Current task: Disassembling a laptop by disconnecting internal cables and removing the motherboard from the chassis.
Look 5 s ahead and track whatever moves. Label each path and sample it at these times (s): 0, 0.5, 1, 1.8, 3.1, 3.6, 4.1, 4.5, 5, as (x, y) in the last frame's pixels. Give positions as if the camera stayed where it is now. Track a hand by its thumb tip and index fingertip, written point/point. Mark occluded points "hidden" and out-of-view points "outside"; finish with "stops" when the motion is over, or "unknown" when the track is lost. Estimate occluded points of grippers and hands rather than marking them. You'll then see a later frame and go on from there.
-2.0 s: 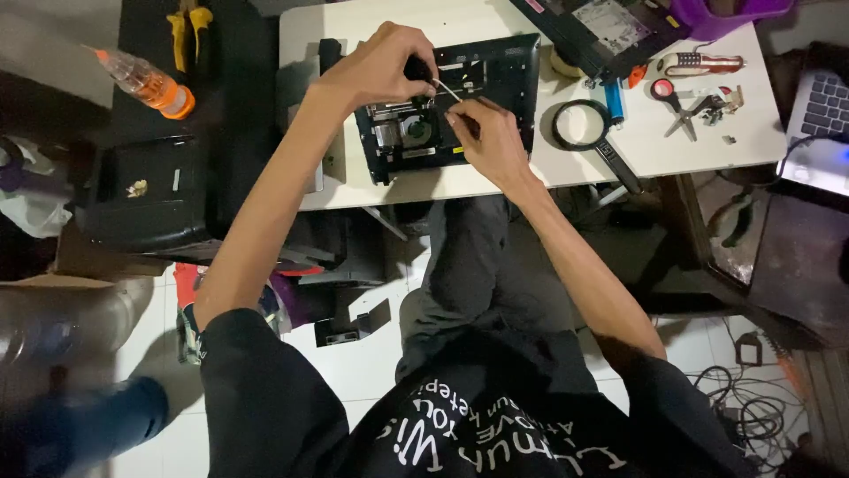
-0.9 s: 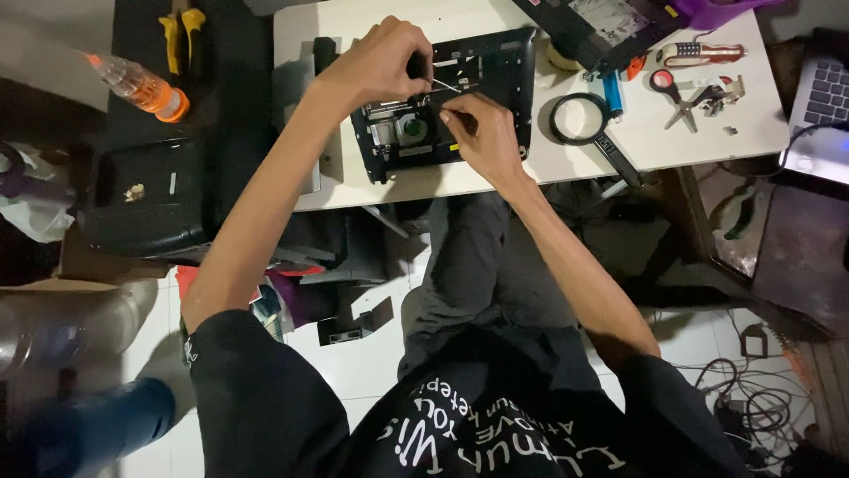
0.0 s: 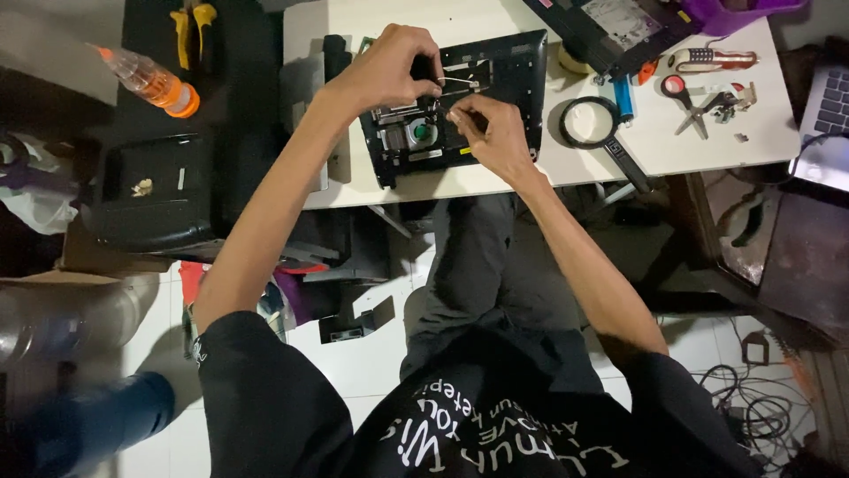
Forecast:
thin white cable: (456, 80) (458, 83) (450, 77) (442, 73) (436, 70) (437, 71) (439, 77) stops
left hand: (433, 92)/(432, 83) (437, 85)/(442, 79) (440, 83)/(444, 73) (427, 108)/(417, 103) (424, 103)/(419, 110) (428, 101)/(420, 109) (427, 104)/(423, 112) (427, 107)/(422, 112) (430, 113)/(426, 116)
right hand: (456, 120)/(453, 118) (456, 114)/(456, 113) (454, 116)/(450, 111) (450, 112)/(445, 104) (452, 118)/(442, 104) (448, 113)/(439, 103) (449, 119)/(437, 112) (451, 120)/(440, 113) (466, 104)/(478, 99)

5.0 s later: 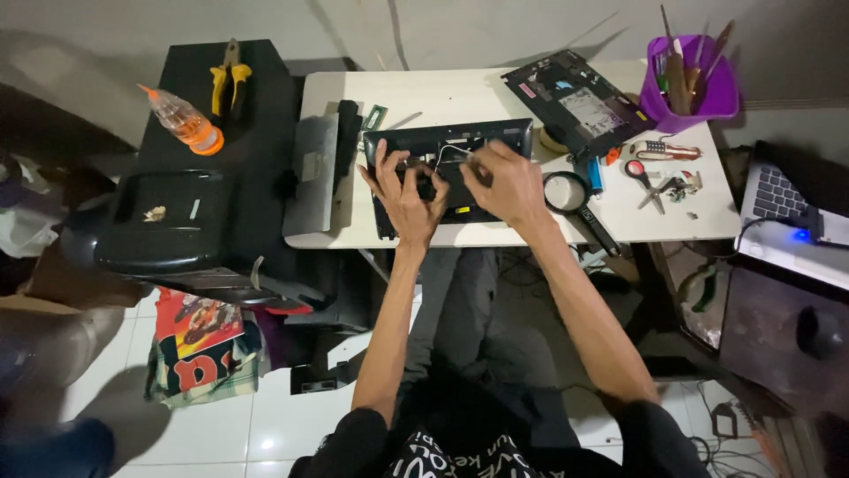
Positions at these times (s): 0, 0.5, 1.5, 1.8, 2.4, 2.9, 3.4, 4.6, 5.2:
thin white cable: (444, 149) (438, 158) (438, 163) (436, 163) (435, 164) (437, 165) (436, 165) (437, 164) (440, 159)
right hand: (463, 168)/(473, 166) (452, 153)/(449, 148) (449, 157)/(458, 153) (447, 157)/(453, 153) (443, 160)/(450, 155) (447, 157)/(456, 155) (445, 158)/(450, 155) (443, 147)/(446, 160) (458, 150)/(451, 149)

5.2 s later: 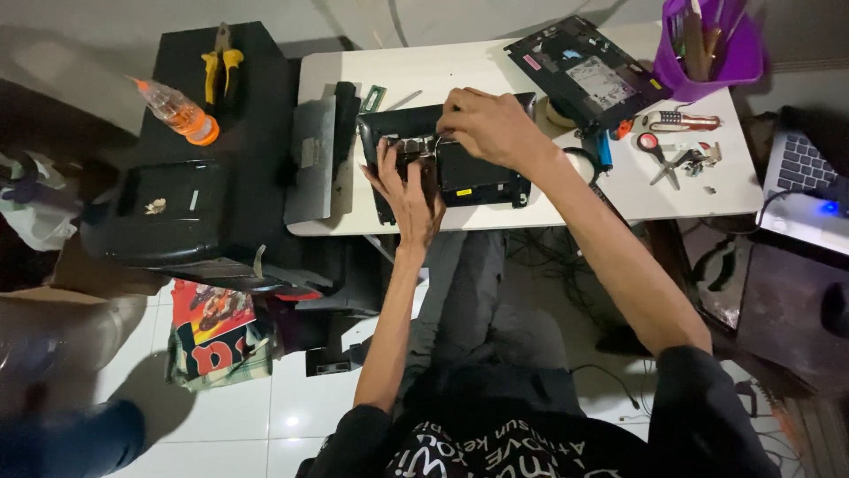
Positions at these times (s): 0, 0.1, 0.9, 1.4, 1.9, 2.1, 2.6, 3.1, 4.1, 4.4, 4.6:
thin white cable: (438, 142) (435, 142) (435, 148) (435, 159) (436, 156) (434, 154) (432, 158) (433, 152) (430, 158) (431, 160) (429, 164)
left hand: (432, 171)/(426, 162) (435, 174)/(430, 165) (430, 168)/(423, 169) (439, 169)/(423, 174) (436, 162)/(428, 171) (433, 161)/(428, 170) (432, 164)/(427, 170) (432, 161)/(428, 164) (426, 152)/(413, 155) (432, 156)/(419, 159) (436, 160)/(422, 163)
right hand: (456, 132)/(449, 131) (453, 134)/(444, 136) (457, 137)/(447, 133) (446, 131)/(439, 137) (450, 140)/(446, 143) (449, 144)/(444, 144) (451, 146)/(443, 146) (459, 129)/(459, 125) (444, 146)/(440, 144) (447, 145)/(441, 148) (453, 150)/(444, 138)

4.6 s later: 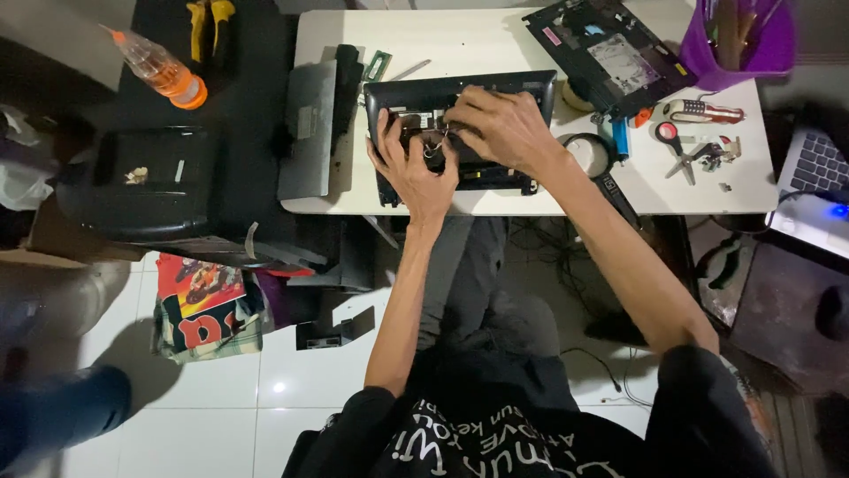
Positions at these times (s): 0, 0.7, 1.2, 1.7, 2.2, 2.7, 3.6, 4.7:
thin white cable: (438, 143) (436, 147) (434, 145) (433, 140) (448, 178) (446, 167) (444, 143) (444, 143)
thin dark screwdriver: hidden hidden hidden (461, 121) (478, 168) (563, 154) (571, 148) (557, 120)
left hand: (445, 139)/(430, 142) (446, 140)/(436, 142) (444, 134)/(432, 139) (429, 151)/(425, 150) (451, 226)/(448, 218) (395, 149)/(347, 116) (430, 150)/(389, 131) (424, 151)/(381, 132)
right hand: (464, 129)/(456, 116) (459, 125)/(451, 115) (461, 124)/(457, 118) (464, 126)/(458, 112) (466, 169)/(472, 170) (530, 156)/(556, 129) (518, 155)/(544, 145) (527, 143)/(546, 129)

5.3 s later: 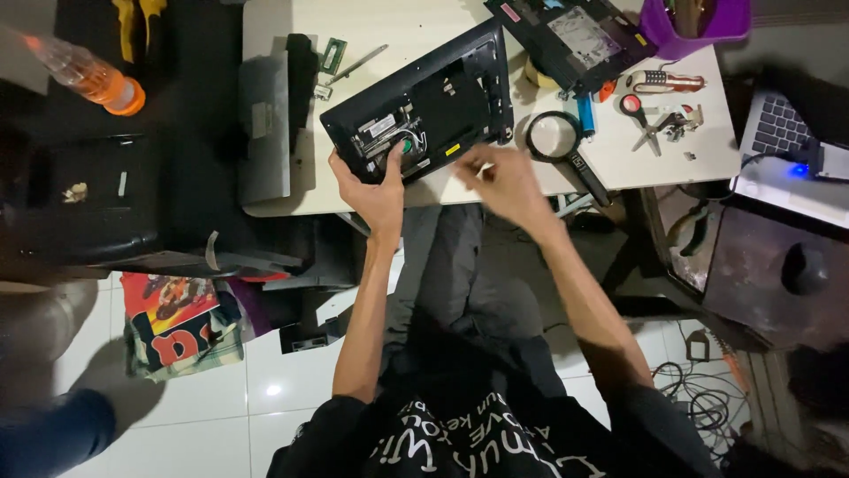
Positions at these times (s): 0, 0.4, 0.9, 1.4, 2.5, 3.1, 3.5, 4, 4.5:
thin dark screwdriver: (478, 173) (433, 180) (437, 183) (451, 188) (474, 191) (434, 149) (428, 119) hidden hidden
left hand: (404, 146)/(352, 138) (400, 145)/(354, 136) (398, 147)/(353, 137) (394, 148)/(351, 137) (401, 149)/(356, 140) (393, 150)/(358, 140) (397, 155)/(359, 148) (400, 163)/(361, 154) (407, 163)/(367, 153)
right hand: (457, 171)/(457, 167) (408, 185)/(411, 165) (417, 188)/(418, 167) (429, 195)/(428, 174) (456, 196)/(453, 175) (404, 153)/(418, 149) (389, 118)/(423, 169) (390, 100)/(441, 66) (506, 23)/(532, 4)

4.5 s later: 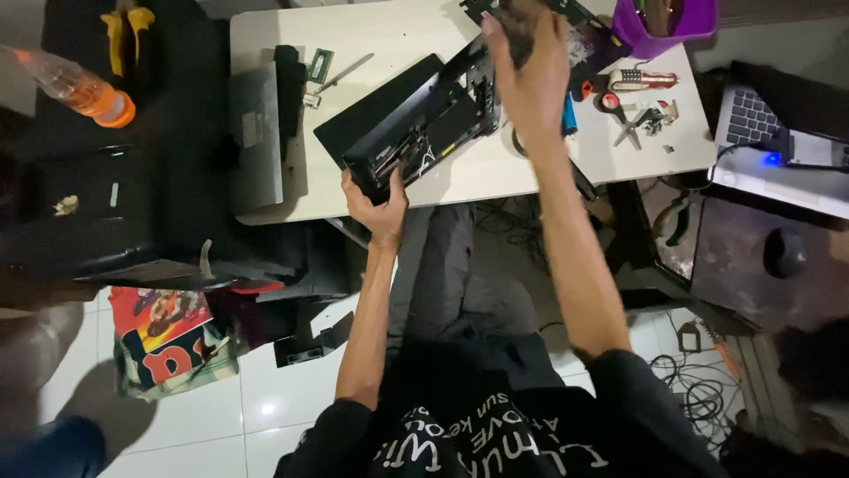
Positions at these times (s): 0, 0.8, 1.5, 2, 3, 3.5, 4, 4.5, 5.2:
black laptop with exposed internals: (418, 123) (427, 131) (459, 168) (443, 186) (436, 182) (432, 184) (433, 181) stops
thin dark screwdriver: hidden (526, 38) (546, 138) (558, 197) (543, 217) (505, 194) (469, 173) (435, 154) (426, 157)
left hand: (395, 169)/(355, 160) (404, 170)/(361, 160) (415, 200)/(395, 205) (376, 196)/(359, 190) (369, 251)/(364, 226) (362, 232)/(378, 223) (360, 231)/(373, 221) (359, 225)/(381, 213) (358, 226)/(378, 210)
right hand: (485, 28)/(509, 8) (504, 43)/(496, 58) (558, 133)/(541, 126) (531, 190)/(534, 166) (513, 210)/(522, 184) (450, 208)/(458, 190) (419, 196)/(436, 191) (411, 177)/(439, 165) (408, 178)/(445, 187)

